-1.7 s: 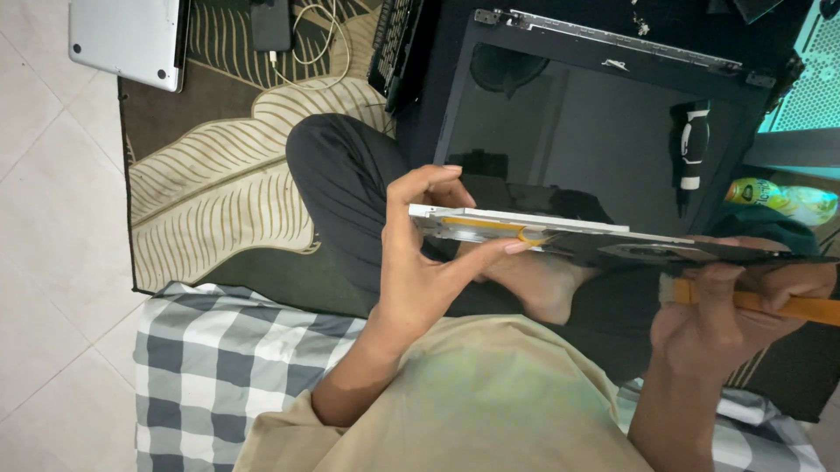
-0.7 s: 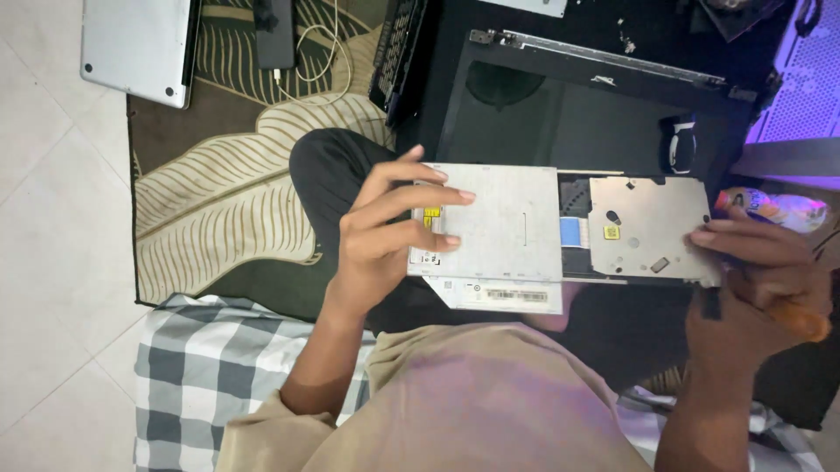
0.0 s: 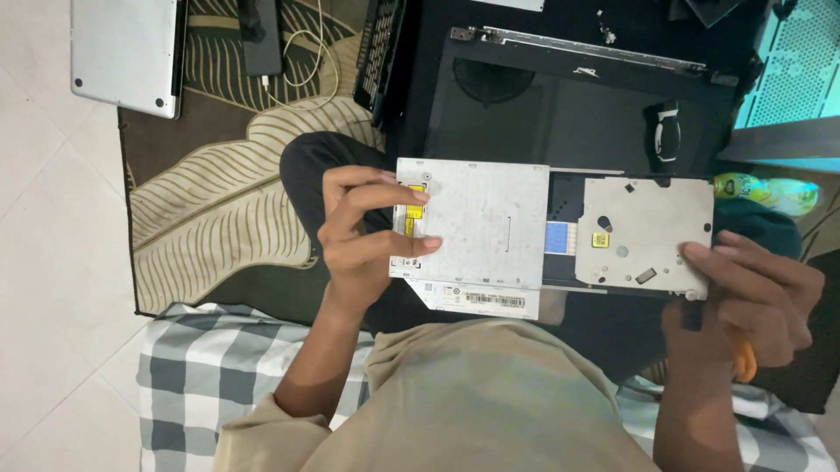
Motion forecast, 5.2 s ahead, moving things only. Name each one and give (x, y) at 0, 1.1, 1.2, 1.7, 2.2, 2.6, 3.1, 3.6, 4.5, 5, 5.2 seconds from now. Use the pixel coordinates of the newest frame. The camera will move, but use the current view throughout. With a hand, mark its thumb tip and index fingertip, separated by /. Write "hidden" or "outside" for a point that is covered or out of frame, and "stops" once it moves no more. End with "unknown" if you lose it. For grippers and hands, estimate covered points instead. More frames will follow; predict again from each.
silver laptop optical drive: (549, 236) (551, 236) (551, 236) (550, 236) (547, 239) (545, 235) (520, 189) (550, 198) (486, 249) (501, 211) (515, 200)
small orange-handled brush: (742, 351) (735, 347) (735, 347) (734, 347) (744, 353) (753, 346) (688, 244) (703, 237) (653, 166) (584, 118) (584, 118)
black and white screwdriver: (667, 135) (667, 135) (667, 135) (667, 135) (667, 135) (667, 135) (667, 135) (667, 135) (667, 135) (667, 135) (708, 145)
left hand: (433, 233)/(428, 244) (436, 232)/(430, 248) (434, 230)/(430, 247) (432, 230)/(429, 247) (425, 228)/(427, 243) (428, 222)/(425, 241) (447, 203)/(440, 215) (453, 210)/(450, 221) (471, 200)/(477, 178) (486, 151)/(496, 134) (511, 147)/(520, 129)
right hand: (679, 276)/(724, 299) (742, 292)/(711, 282) (728, 285)/(719, 301) (693, 283)/(718, 296) (691, 275)/(711, 303) (698, 287)/(709, 294) (630, 220)/(673, 241) (667, 200)/(697, 225) (614, 162)/(638, 157) (617, 152)/(644, 128) (665, 145)/(714, 141)

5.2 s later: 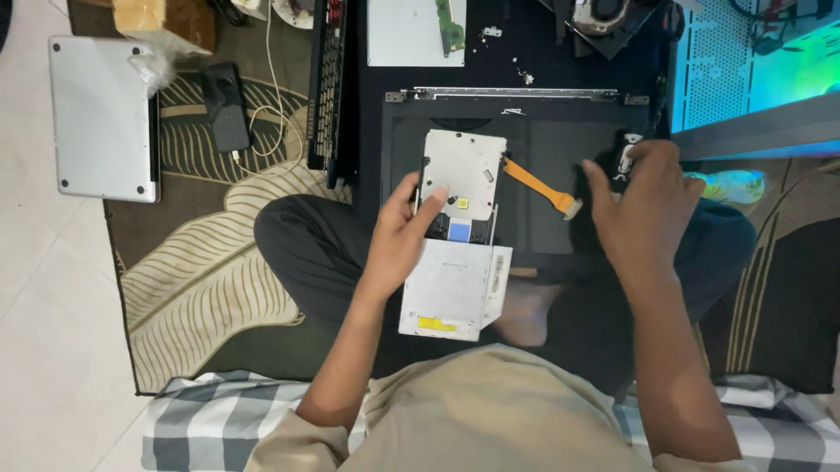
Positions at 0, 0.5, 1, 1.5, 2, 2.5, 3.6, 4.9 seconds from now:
silver laptop optical drive: (458, 239) (438, 254) stops
black and white screwdriver: (627, 160) (600, 159) (537, 154) (533, 145) (539, 164) (537, 169) (541, 167) (533, 172)
left hand: (443, 193)/(452, 173) (440, 205)/(437, 155) (446, 212)/(435, 155) (438, 200)/(433, 155) stops
right hand: (592, 165)/(633, 156) (583, 174)/(649, 114) (514, 167)/(585, 142) (511, 159)/(580, 130) (526, 172)/(578, 153) (525, 178)/(577, 161) (525, 183)/(591, 156) (507, 189)/(581, 154)

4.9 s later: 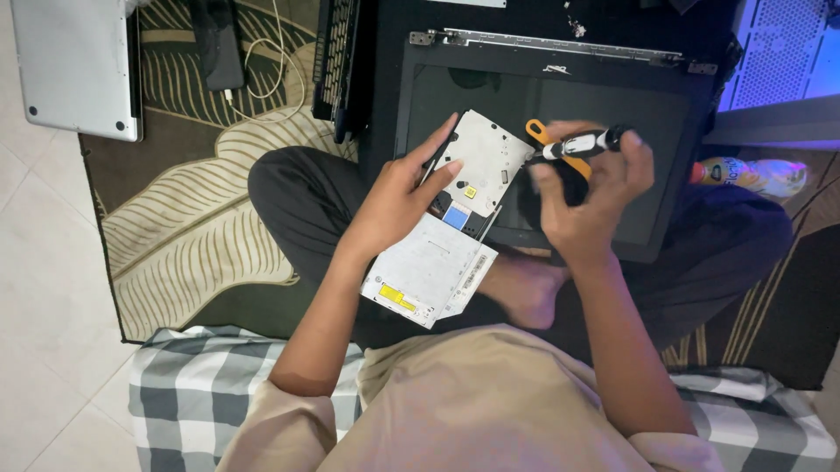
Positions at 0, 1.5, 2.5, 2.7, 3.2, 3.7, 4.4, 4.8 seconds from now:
black and white screwdriver: (577, 146) (584, 140) (539, 165) (536, 175) (526, 170) (516, 174) (571, 34) outside
right hand: (539, 162)/(637, 128) (547, 155)/(646, 126) (535, 168)/(525, 153) (538, 172)/(524, 160) (536, 165)/(529, 153) (538, 174)/(530, 151) (555, 56)/(554, 31) outside/(555, 8)

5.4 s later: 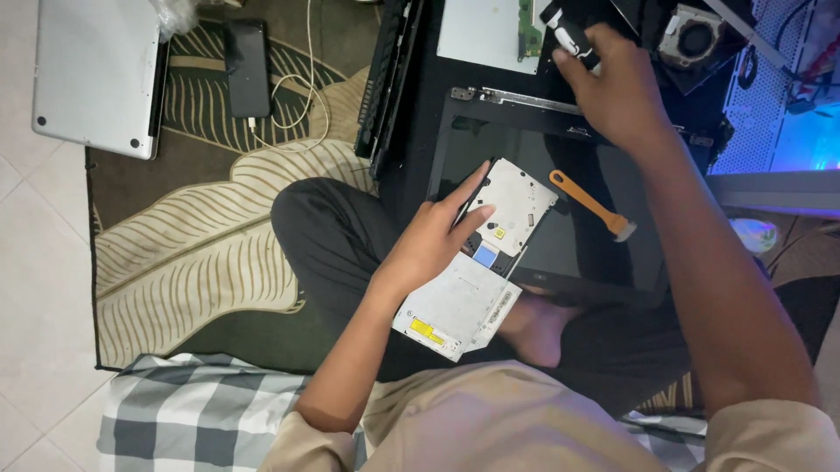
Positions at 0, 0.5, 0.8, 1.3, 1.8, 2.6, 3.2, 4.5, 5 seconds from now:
black and white screwdriver: (571, 38) (629, 154) (624, 172) (603, 173) (580, 175) (593, 176) (596, 176) (602, 171) (592, 175)
right hand: (557, 57)/(563, 57) (605, 171)/(722, 118) (601, 180)/(679, 159) (586, 184)/(660, 159) (559, 182)/(610, 157) (571, 186)/(637, 158) (567, 186)/(636, 161) (568, 185)/(634, 153) (549, 186)/(632, 156)

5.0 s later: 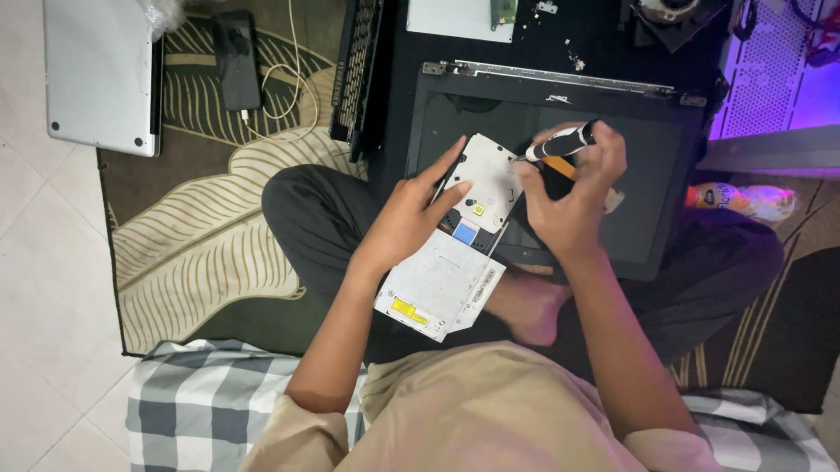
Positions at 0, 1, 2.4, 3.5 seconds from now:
black and white screwdriver: (560, 143) (564, 139) (558, 80) (560, 73)
right hand: (520, 158)/(598, 120) (525, 158)/(613, 125) (524, 79)/(540, 52) (525, 78)/(533, 71)

